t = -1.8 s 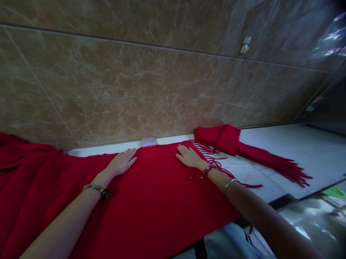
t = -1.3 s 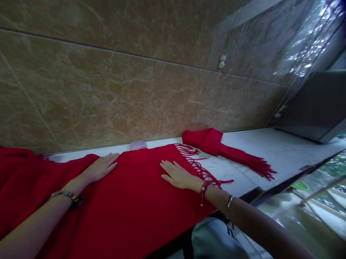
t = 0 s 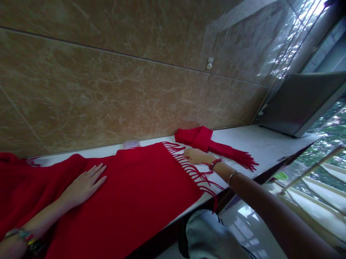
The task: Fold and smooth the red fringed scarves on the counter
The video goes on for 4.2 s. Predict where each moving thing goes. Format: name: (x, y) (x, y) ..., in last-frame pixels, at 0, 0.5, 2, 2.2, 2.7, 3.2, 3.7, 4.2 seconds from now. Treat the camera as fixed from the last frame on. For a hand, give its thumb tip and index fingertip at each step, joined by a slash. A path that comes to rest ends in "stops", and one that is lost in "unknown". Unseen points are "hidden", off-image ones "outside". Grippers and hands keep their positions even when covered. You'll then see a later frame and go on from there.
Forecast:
red fringed scarf: (116, 194) (116, 195) (122, 196) (125, 187) (130, 180) (130, 192) (130, 187) (134, 187)
left hand: (104, 178)/(104, 166) (105, 178)/(105, 167) (108, 178)/(111, 163) (123, 209)/(136, 188) (117, 214)/(132, 195) (142, 184)/(150, 169) (155, 189)/(158, 172) (164, 177)/(167, 165)
right hand: (188, 159)/(186, 161) (179, 155)/(178, 158) (201, 183)/(194, 183) (209, 178)/(202, 181) (212, 181)/(206, 184) (185, 157)/(180, 153) (190, 158)/(184, 153) (200, 156)/(199, 158)

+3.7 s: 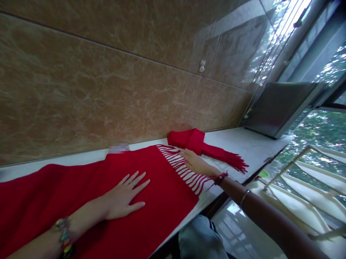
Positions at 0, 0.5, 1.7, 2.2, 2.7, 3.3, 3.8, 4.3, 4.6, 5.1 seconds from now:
red fringed scarf: (116, 201) (121, 200) (113, 204) (111, 210) (93, 222) (99, 217) (95, 223) (97, 221) stops
left hand: (146, 203)/(150, 181) (157, 186)/(160, 172) (149, 181)/(145, 169) (144, 180)/(143, 167) (16, 217)/(40, 198) (105, 185)/(100, 173) (102, 185)/(98, 172) (129, 208)/(138, 185) (137, 229)/(147, 193) unknown
right hand: (184, 163)/(178, 157) (194, 160)/(193, 163) unknown

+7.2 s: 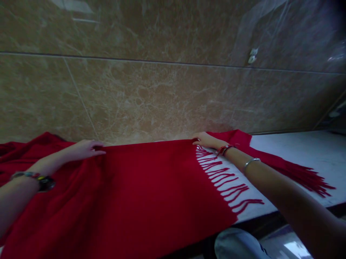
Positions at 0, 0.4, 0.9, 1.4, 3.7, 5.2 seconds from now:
red fringed scarf: (132, 198) (118, 227) (128, 217) (131, 185) (141, 185) (146, 181)
left hand: (104, 152)/(103, 149) (80, 214)/(87, 210) (127, 192)/(125, 189) (137, 161)/(139, 158) (121, 197)/(134, 195) (180, 184)/(180, 170)
right hand: (194, 144)/(190, 142) (226, 184)/(221, 186) (199, 174)/(196, 170) unknown

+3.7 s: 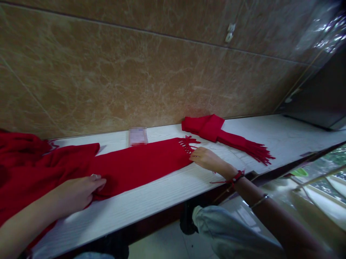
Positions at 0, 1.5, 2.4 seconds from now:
red fringed scarf: (111, 174) (120, 169) (128, 167)
left hand: (88, 189)/(106, 184) (154, 168)/(155, 156) (168, 161)/(168, 151)
right hand: (192, 159)/(190, 161) (190, 147)/(189, 141) (198, 159)/(196, 163)

